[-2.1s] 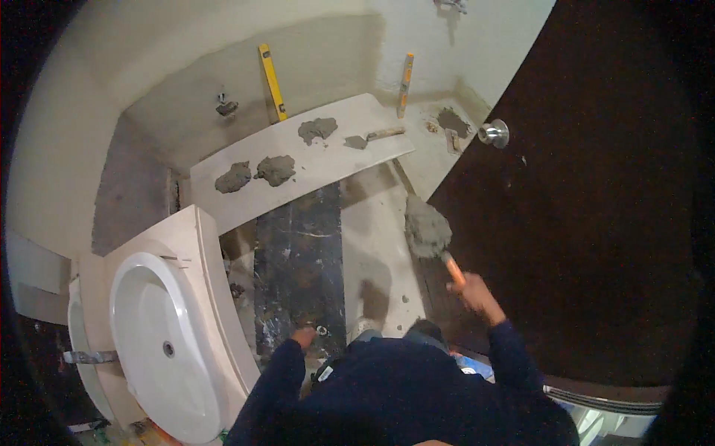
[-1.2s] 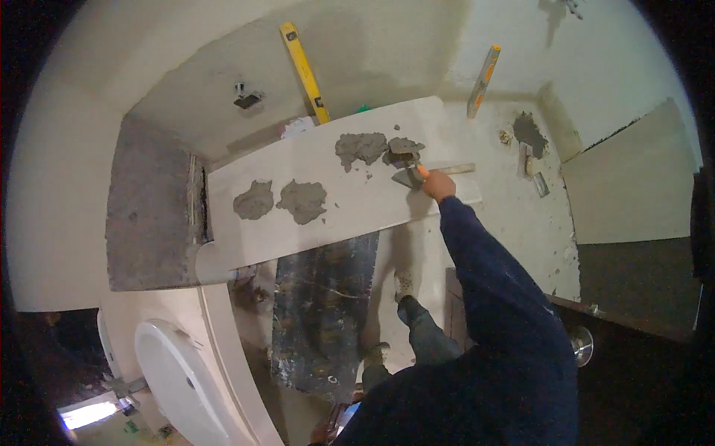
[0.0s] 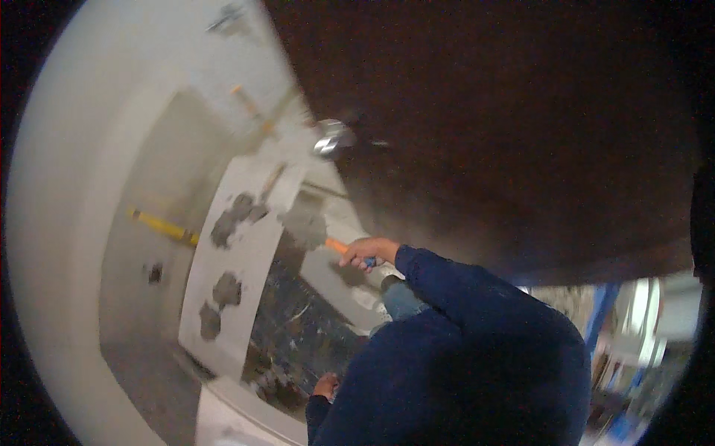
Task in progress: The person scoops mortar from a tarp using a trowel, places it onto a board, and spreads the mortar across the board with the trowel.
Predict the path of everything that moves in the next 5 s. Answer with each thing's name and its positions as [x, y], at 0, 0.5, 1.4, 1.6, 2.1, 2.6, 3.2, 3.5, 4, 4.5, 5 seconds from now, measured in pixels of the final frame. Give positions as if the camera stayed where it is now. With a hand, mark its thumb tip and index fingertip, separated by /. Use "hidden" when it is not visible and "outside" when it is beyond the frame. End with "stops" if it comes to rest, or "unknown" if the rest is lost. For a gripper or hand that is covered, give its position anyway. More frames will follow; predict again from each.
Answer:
orange-handled trowel: [322, 237] [482, 307] [568, 363] [568, 363] hidden hidden hidden hidden hidden hidden hidden
wooden-handled pointed trowel: [267, 191] [267, 191] [267, 191] [267, 191] [267, 191] [267, 191] [267, 191] [265, 203] [261, 205] [222, 261] [242, 287]
left hand: [337, 383]/[337, 377] [341, 318]/[342, 314] [372, 315]/[373, 310] [377, 316]/[378, 311] [380, 342]/[384, 336] [283, 324]/[279, 323] [218, 383]/[214, 390] [228, 396]/[221, 401] [221, 392]/[214, 396] [211, 391]/[210, 396] [222, 419]/[212, 414]
right hand: [341, 259]/[348, 258] [480, 332]/[488, 334] [531, 350]/[532, 352] [498, 339]/[500, 336] [480, 322]/[478, 322] [430, 262]/[433, 263] [315, 215]/[313, 213] [283, 190]/[281, 186] [281, 190]/[283, 186] [258, 259]/[247, 256] [258, 286]/[273, 294]

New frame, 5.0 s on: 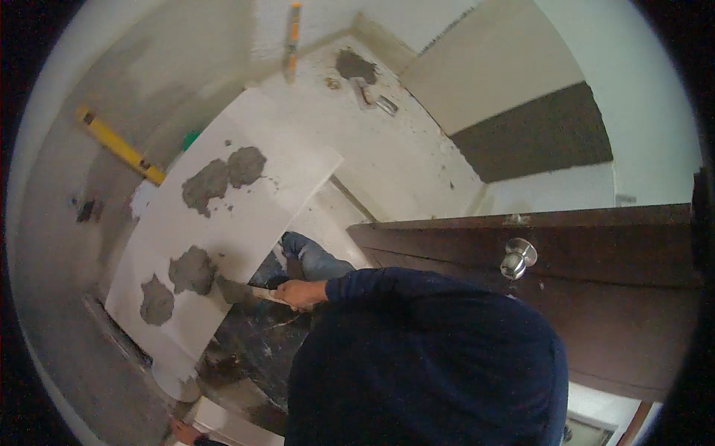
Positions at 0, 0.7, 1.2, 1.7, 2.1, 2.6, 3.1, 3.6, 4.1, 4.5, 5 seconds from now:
wooden-handled pointed trowel: [251, 292] [244, 267] [170, 300] [163, 304] [156, 328] [129, 270] [151, 307] [173, 316] [176, 334] [164, 337] [129, 299]
left hand: [177, 420]/[163, 412] [176, 404]/[172, 401] [165, 399]/[170, 402] [161, 395]/[163, 398] [166, 402]/[170, 405] [160, 398]/[164, 401] [168, 405]/[171, 406] [168, 405]/[174, 406] [166, 405]/[172, 407] stops
right hand: [271, 293]/[281, 301] [275, 265]/[273, 269] [189, 286]/[196, 298] [185, 296]/[178, 296] [167, 305]/[163, 308] [151, 273]/[149, 270] [159, 285]/[154, 287] [179, 289]/[183, 286] [183, 320]/[191, 322] [162, 315]/[158, 315] [133, 284]/[137, 279]

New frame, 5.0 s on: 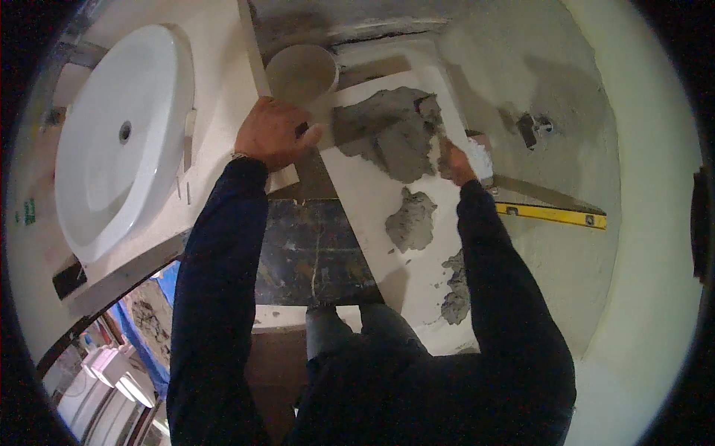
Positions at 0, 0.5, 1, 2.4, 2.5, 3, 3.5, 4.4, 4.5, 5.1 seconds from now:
wooden-handled pointed trowel: [436, 127] [364, 144] [374, 142] [417, 122] [420, 121] [355, 145] [413, 108] [465, 134] [434, 135] [404, 126]
left hand: [325, 125]/[312, 117] [315, 127]/[301, 121] [324, 124]/[308, 118] [321, 124]/[311, 116] [327, 123]/[317, 115] [316, 126]/[303, 119] [320, 124]/[307, 118] [322, 124]/[309, 118] [309, 128]/[297, 122] [324, 123]/[311, 115]
right hand: [446, 144]/[442, 143] [377, 154]/[379, 151] [386, 147]/[392, 145] [417, 143]/[416, 130] [414, 144]/[412, 131] [360, 169]/[362, 159] [426, 122]/[421, 114] [448, 153]/[450, 147] [421, 158]/[425, 146] [412, 144]/[410, 133]

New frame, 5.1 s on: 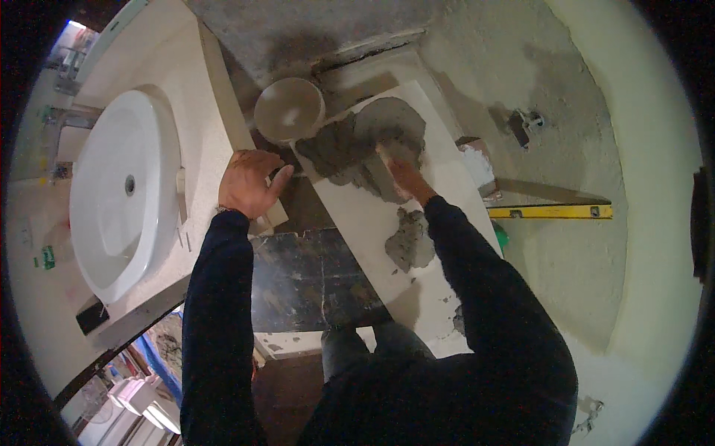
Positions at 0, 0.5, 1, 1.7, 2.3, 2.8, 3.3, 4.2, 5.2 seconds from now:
wooden-handled pointed trowel: [380, 149] [416, 118] [428, 197] [410, 160] [425, 211] [386, 142] [415, 174] [359, 166] [406, 130]
left hand: [288, 170]/[277, 163] [272, 179]/[262, 174] [278, 174]/[268, 171] [279, 173]/[270, 167] [268, 177]/[260, 174] [262, 181]/[255, 176] [273, 176]/[266, 171] stops
right hand: [390, 167]/[388, 156] [425, 130]/[424, 125] [423, 228]/[423, 220] [410, 178]/[415, 170] [415, 234]/[421, 227] [393, 158]/[397, 156] [417, 186]/[409, 185] [367, 176]/[366, 169] [409, 139]/[410, 128]

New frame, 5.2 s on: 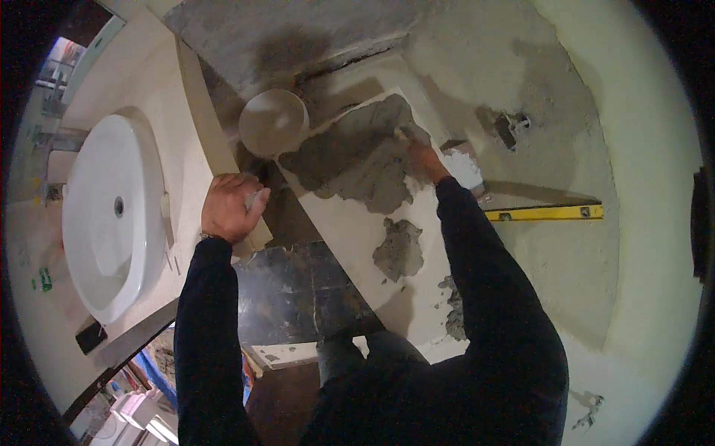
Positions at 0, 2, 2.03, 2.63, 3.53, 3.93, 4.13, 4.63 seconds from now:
wooden-handled pointed trowel: [402, 136] [327, 186] [330, 185] [367, 173] [344, 183] [396, 166] [361, 186] [345, 179]
left hand: [265, 191]/[257, 188] [262, 192]/[254, 187] [263, 191]/[256, 186] [277, 183]/[269, 178] [266, 190]/[258, 186] stops
right hand: [406, 145]/[407, 134] [333, 196]/[332, 193] [335, 193]/[334, 189] [375, 183]/[377, 171] [365, 179]/[371, 180] [400, 183]/[398, 171] [385, 193]/[384, 181] [363, 185]/[364, 175]

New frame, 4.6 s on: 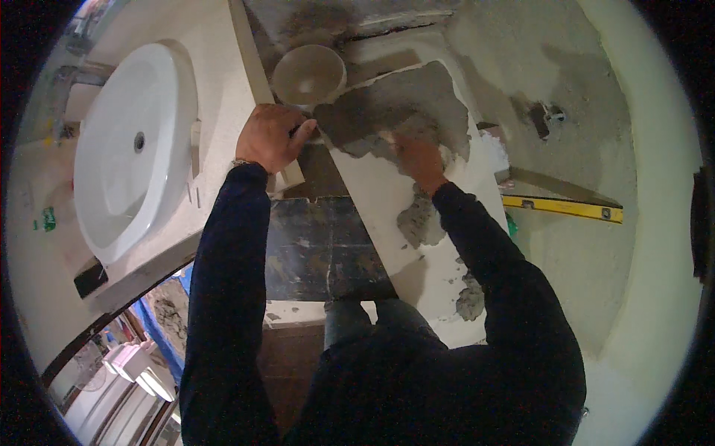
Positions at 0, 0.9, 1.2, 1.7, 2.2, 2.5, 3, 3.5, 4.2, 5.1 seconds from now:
wooden-handled pointed trowel: [385, 135] [399, 129] [417, 103] [396, 121] [461, 89] [470, 120] [474, 165] [396, 164] [391, 138] [415, 182]
right hand: [402, 143]/[405, 134] [415, 141]/[423, 139] [424, 118]/[432, 120] [419, 132]/[426, 136] [466, 100]/[470, 102] [474, 133]/[475, 135] [481, 173]/[474, 173] [405, 171]/[400, 174] [419, 143]/[417, 132] [436, 185]/[431, 177]

